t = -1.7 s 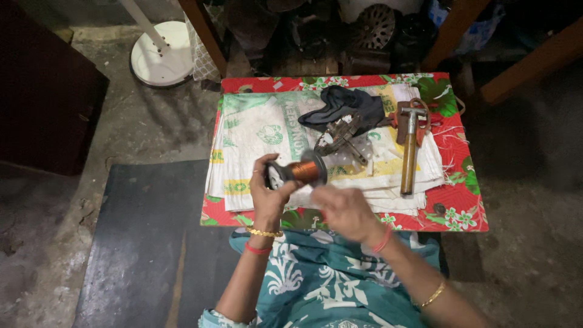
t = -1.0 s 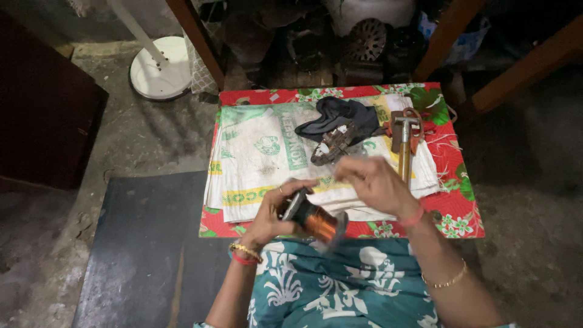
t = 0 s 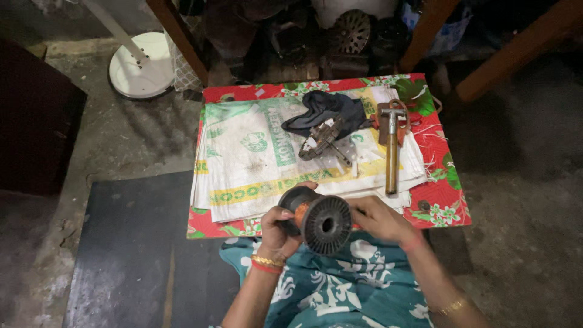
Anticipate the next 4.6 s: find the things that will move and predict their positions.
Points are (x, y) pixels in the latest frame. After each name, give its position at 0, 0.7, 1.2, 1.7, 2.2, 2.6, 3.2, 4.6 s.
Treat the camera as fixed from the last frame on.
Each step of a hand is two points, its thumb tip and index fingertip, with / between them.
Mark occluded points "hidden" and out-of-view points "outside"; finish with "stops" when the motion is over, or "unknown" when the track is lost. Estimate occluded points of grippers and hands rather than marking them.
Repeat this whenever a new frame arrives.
black spool of copper wire: (315, 219) (359, 244) (399, 256) (260, 169) (283, 187) (189, 177) (305, 189) (283, 189)
left hand: (285, 212)/(311, 185) (327, 231)/(357, 209) (366, 240)/(397, 218) (231, 194)/(254, 160) (249, 202)/(278, 170) (169, 204)/(186, 167) (278, 194)/(292, 173) (277, 209)/(263, 169)
right hand: (347, 214)/(337, 210) (460, 226)/(458, 226) (487, 216)/(487, 205) (406, 156)/(408, 152) (497, 124)/(469, 145) (527, 102)/(500, 126) (323, 238)/(304, 156) (308, 225)/(305, 223)

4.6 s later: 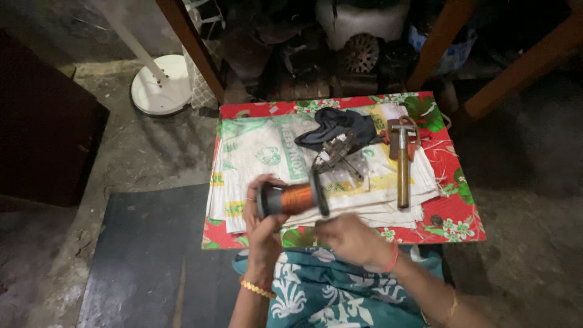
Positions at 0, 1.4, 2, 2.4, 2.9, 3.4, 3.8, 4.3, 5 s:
black spool of copper wire: (293, 199) (295, 197) (302, 190) (299, 201) (314, 210) (273, 172) (287, 176) (275, 172) (270, 171)
left hand: (287, 218)/(274, 179) (282, 212)/(284, 193) (327, 207)/(279, 198) (323, 210)/(292, 191) (325, 230)/(318, 185) (292, 171)/(256, 154) (308, 178)/(290, 156) (293, 171)/(279, 157) (330, 198)/(305, 176)
right hand: (317, 234)/(314, 233) (325, 218)/(318, 201) (332, 212)/(327, 194) (324, 213)/(321, 198) (330, 203)/(326, 193) (327, 203)/(328, 198) (336, 195)/(338, 189) (336, 187)/(338, 181) (342, 158)/(338, 152)

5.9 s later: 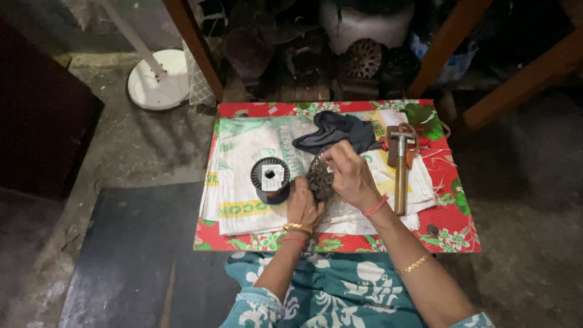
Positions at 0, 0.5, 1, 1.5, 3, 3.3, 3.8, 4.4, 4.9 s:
round metal fan stator with shaft: (322, 177) (325, 163) (324, 172) stops
right hand: (335, 164)/(325, 160) (308, 172)/(299, 167) (320, 202)/(328, 166) (330, 185)/(331, 184) (321, 190)/(321, 183) (338, 187)/(341, 186) (328, 166)/(329, 164) (327, 198)/(323, 168) (337, 186)/(340, 184)

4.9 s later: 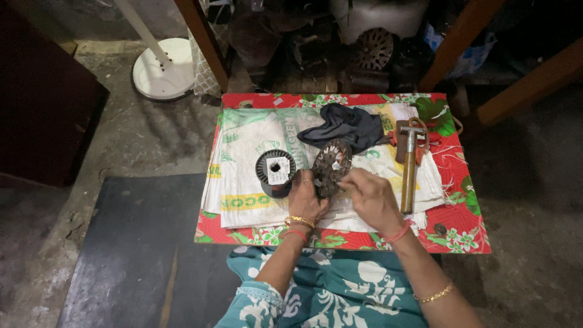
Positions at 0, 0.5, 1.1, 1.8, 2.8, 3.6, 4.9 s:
left hand: (326, 197)/(309, 168) (326, 196)/(307, 167) (325, 195)/(312, 175) (325, 194)/(312, 175) (334, 199)/(312, 175) (336, 203)/(315, 179) (338, 201)/(316, 183)
right hand: (345, 184)/(348, 182) (347, 152)/(351, 153) (352, 145)/(354, 150) (330, 139)/(335, 140) (351, 167)/(352, 164) (349, 167)/(350, 172) (340, 159)/(342, 165)

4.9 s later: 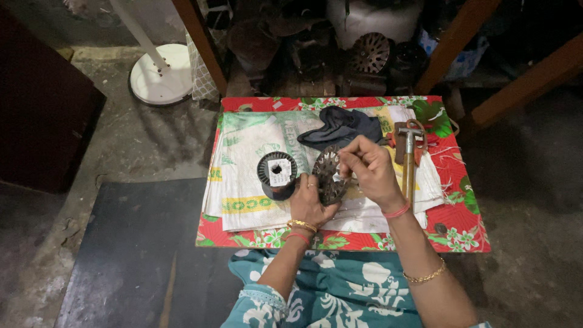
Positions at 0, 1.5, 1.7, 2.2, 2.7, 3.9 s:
black spool of copper wire: (278, 176) (278, 176) (278, 176) (280, 170) (285, 170) (311, 187)
round metal fan stator with shaft: (331, 174) (337, 173) (339, 149) stops
left hand: (339, 201)/(318, 183) (337, 211)/(316, 180) (326, 215)/(315, 190) (300, 181)/(285, 147) (292, 175)/(273, 143) (307, 203)/(287, 162)
right hand: (342, 159)/(344, 164) (403, 150)/(400, 150) (412, 154)/(408, 154) (402, 173)/(406, 162) (306, 214)/(307, 204) (355, 169)/(357, 177)

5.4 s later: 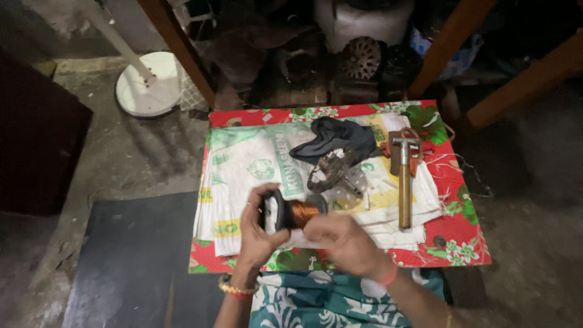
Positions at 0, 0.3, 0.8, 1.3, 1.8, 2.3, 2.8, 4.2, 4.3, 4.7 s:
black spool of copper wire: (295, 213) (271, 184) (243, 173) stops
round metal fan stator with shaft: (331, 169) (331, 169) (340, 170) (341, 176) (333, 188) (328, 192) (327, 200) stops
left hand: (290, 227)/(279, 185) (278, 199)/(268, 163) (327, 205)/(316, 158) (342, 195)/(331, 160) (349, 205)/(315, 177) (336, 214)/(310, 178) (337, 215)/(311, 181) (335, 216)/(309, 182) (337, 217)/(309, 183) (334, 211)/(307, 183)
right hand: (311, 237)/(311, 237) (364, 178)/(361, 184) (352, 199)/(358, 186) (360, 202)/(359, 194) (351, 200)/(349, 191) (351, 201)/(350, 186) (328, 194)/(323, 186) (357, 216)/(356, 191) (357, 211)/(357, 192) (361, 196)/(353, 188)

